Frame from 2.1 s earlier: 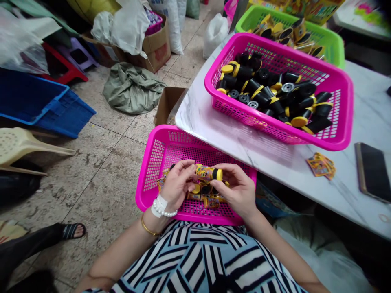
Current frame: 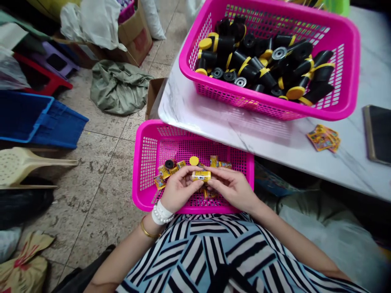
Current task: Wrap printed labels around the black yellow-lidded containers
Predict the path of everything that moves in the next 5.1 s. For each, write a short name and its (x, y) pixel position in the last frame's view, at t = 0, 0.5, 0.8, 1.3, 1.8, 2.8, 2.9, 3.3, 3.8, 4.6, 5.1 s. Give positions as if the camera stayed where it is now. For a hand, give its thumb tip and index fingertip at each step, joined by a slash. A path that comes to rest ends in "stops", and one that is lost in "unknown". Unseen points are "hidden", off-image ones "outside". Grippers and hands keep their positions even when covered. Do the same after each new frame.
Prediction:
black container with yellow lid: (202, 176) (208, 185) (209, 182) hidden hidden hidden hidden hidden hidden hidden hidden
yellow printed label sleeve: (200, 176) (205, 184) (206, 181) hidden hidden hidden hidden hidden hidden hidden hidden
yellow printed label sleeve: hidden hidden hidden (331, 129) (291, 140) (207, 163) (205, 165) (202, 164) (193, 162) (198, 156) (205, 156)
black container with yellow lid: hidden hidden hidden hidden hidden hidden hidden hidden hidden (313, 77) (223, 154)
left hand: (204, 182)/(201, 171) (205, 183)/(205, 181) (204, 179)/(205, 181) (202, 166)/(190, 155) (215, 167)/(210, 162) (192, 163)/(196, 171) (195, 166)/(200, 171) (197, 166)/(196, 168) (192, 159)/(193, 162) (195, 156)/(194, 162) (205, 156)/(203, 156)
right hand: (209, 182)/(203, 169) (212, 185)/(209, 180) (213, 185)/(208, 178) (313, 141)/(312, 133) (297, 149)/(293, 145) (212, 160)/(215, 173) (213, 161)/(215, 174) (207, 166)/(207, 173) (261, 112)/(258, 125) (304, 86)/(298, 65) (229, 157)/(226, 146)

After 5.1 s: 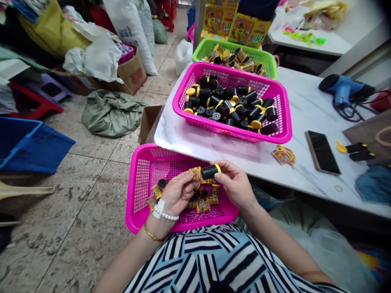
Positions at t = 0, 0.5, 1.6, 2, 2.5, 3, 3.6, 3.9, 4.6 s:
yellow printed label sleeve: (196, 175) (196, 175) (200, 187) (196, 185) (202, 187) (201, 185) (199, 186) (203, 193) (199, 185)
black container with yellow lid: (210, 172) (208, 174) (206, 187) (200, 185) (204, 188) (203, 185) (201, 186) (204, 195) (202, 189)
left hand: (196, 174)/(195, 174) (193, 173)/(194, 175) (200, 189)/(200, 179) (204, 187)/(202, 180) (201, 185)/(203, 183) (207, 189)/(205, 183) (204, 184)/(201, 187) (203, 183)/(205, 189) (206, 185)/(200, 197)
right hand: (214, 174)/(213, 165) (208, 180)/(210, 169) (208, 197)/(210, 180) (204, 195)/(204, 176) (207, 197)/(207, 187) (206, 196)/(207, 183) (205, 191)/(205, 188) (210, 197)/(208, 190) (210, 193)/(208, 189)

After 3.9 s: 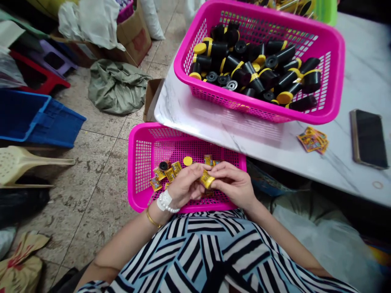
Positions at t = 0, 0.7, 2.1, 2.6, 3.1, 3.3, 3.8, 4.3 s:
yellow printed label sleeve: (205, 178) (202, 169) hidden hidden hidden hidden hidden hidden
yellow printed label sleeve: hidden hidden (200, 168) (196, 157) (189, 168) (192, 171) (201, 171) (195, 171)
left hand: (206, 168)/(209, 174) (210, 170)/(202, 181) (203, 165)/(201, 169) (200, 181)/(200, 177) (187, 166)/(187, 173) (190, 169)/(189, 172) (191, 182)/(195, 173) (185, 174)/(188, 174)
right hand: (213, 183)/(212, 175) (214, 179)/(211, 175) (203, 172)/(200, 176) (203, 160)/(198, 152) (199, 175)/(187, 172) (205, 170)/(200, 158) (203, 168)/(206, 174) (201, 166)/(205, 178)

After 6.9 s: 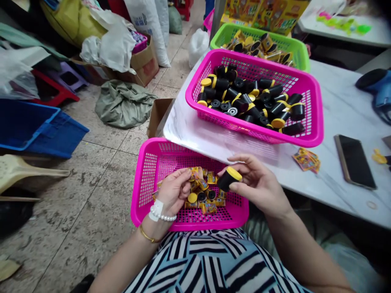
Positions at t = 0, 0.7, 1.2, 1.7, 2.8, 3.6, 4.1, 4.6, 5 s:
yellow printed label sleeve: (196, 174) (198, 170) (197, 177) (199, 180) (198, 185) (205, 197) hidden hidden hidden
black container with yellow lid: (229, 178) (211, 175) (208, 173) (209, 179) (201, 185) (207, 199) hidden hidden hidden
yellow printed label sleeve: hidden hidden hidden hidden hidden hidden hidden (307, 150) (222, 176)
left hand: (194, 173)/(191, 175) (195, 169)/(195, 170) (195, 172)/(193, 175) (194, 174)/(193, 174) (207, 188)/(206, 180) (204, 184)/(203, 195) (206, 184)/(200, 182) (216, 188)/(210, 184) (225, 183)/(220, 176)
right hand: (229, 185)/(229, 166) (211, 181)/(213, 168) (208, 178)/(213, 170) (206, 188)/(212, 174) (205, 193)/(206, 179) (211, 200)/(210, 194) (210, 193)/(208, 179) (308, 156)/(304, 157) (233, 185)/(228, 181)

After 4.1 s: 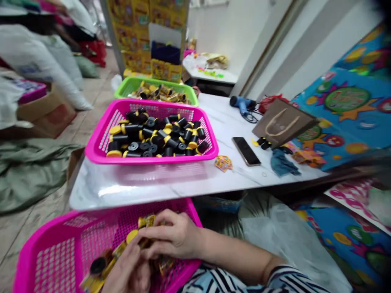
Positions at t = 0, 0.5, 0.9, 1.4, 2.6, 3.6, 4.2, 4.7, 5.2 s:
yellow printed label sleeve: hidden (222, 159) (160, 225) (152, 251) (142, 243) (139, 241) (138, 238) (137, 246) (138, 246)
yellow printed label sleeve: hidden hidden hidden (157, 227) (177, 185) stops
left hand: (144, 247)/(146, 242) (155, 245)/(156, 237) (164, 233)/(161, 223) (149, 237)/(151, 252) (123, 255)/(139, 255) (124, 251)/(131, 249) (132, 253)/(134, 246) (137, 248)/(140, 249) (134, 249)/(140, 251)
right hand: (151, 256)/(147, 238) (224, 163)/(223, 164) (173, 229)/(165, 228) (146, 248)/(158, 242) (147, 232)/(158, 248) (144, 236)/(147, 242) (143, 244)/(145, 253) (138, 240)/(145, 248) (186, 130)/(195, 134)

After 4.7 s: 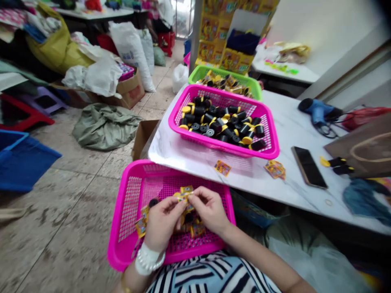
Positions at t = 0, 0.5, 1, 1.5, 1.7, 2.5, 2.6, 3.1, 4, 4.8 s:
yellow printed label sleeve: (185, 199) (186, 200) (182, 197) (183, 196) (185, 198) (184, 209) (182, 206) (186, 207) (181, 211) (184, 214)
black container with yellow lid: hidden hidden (250, 131) (195, 192) (196, 193) (189, 208) (186, 206) (189, 206) (184, 210) (187, 216)
left hand: (186, 200)/(185, 203) (185, 199)/(186, 205) (180, 196)/(179, 198) (183, 195)/(182, 196) (183, 195)/(181, 197) (192, 207)/(191, 200) (194, 207)/(193, 200) (191, 210)/(191, 200) (187, 212)/(189, 202) (185, 206)/(186, 218)
right hand: (188, 195)/(190, 204) (249, 119)/(256, 126) (244, 141)/(250, 127) (197, 198)/(196, 187) (198, 199)/(197, 188) (192, 215)/(188, 200) (192, 215)/(187, 200) (193, 215)/(194, 202) (189, 217)/(189, 205) (191, 220)/(187, 209)

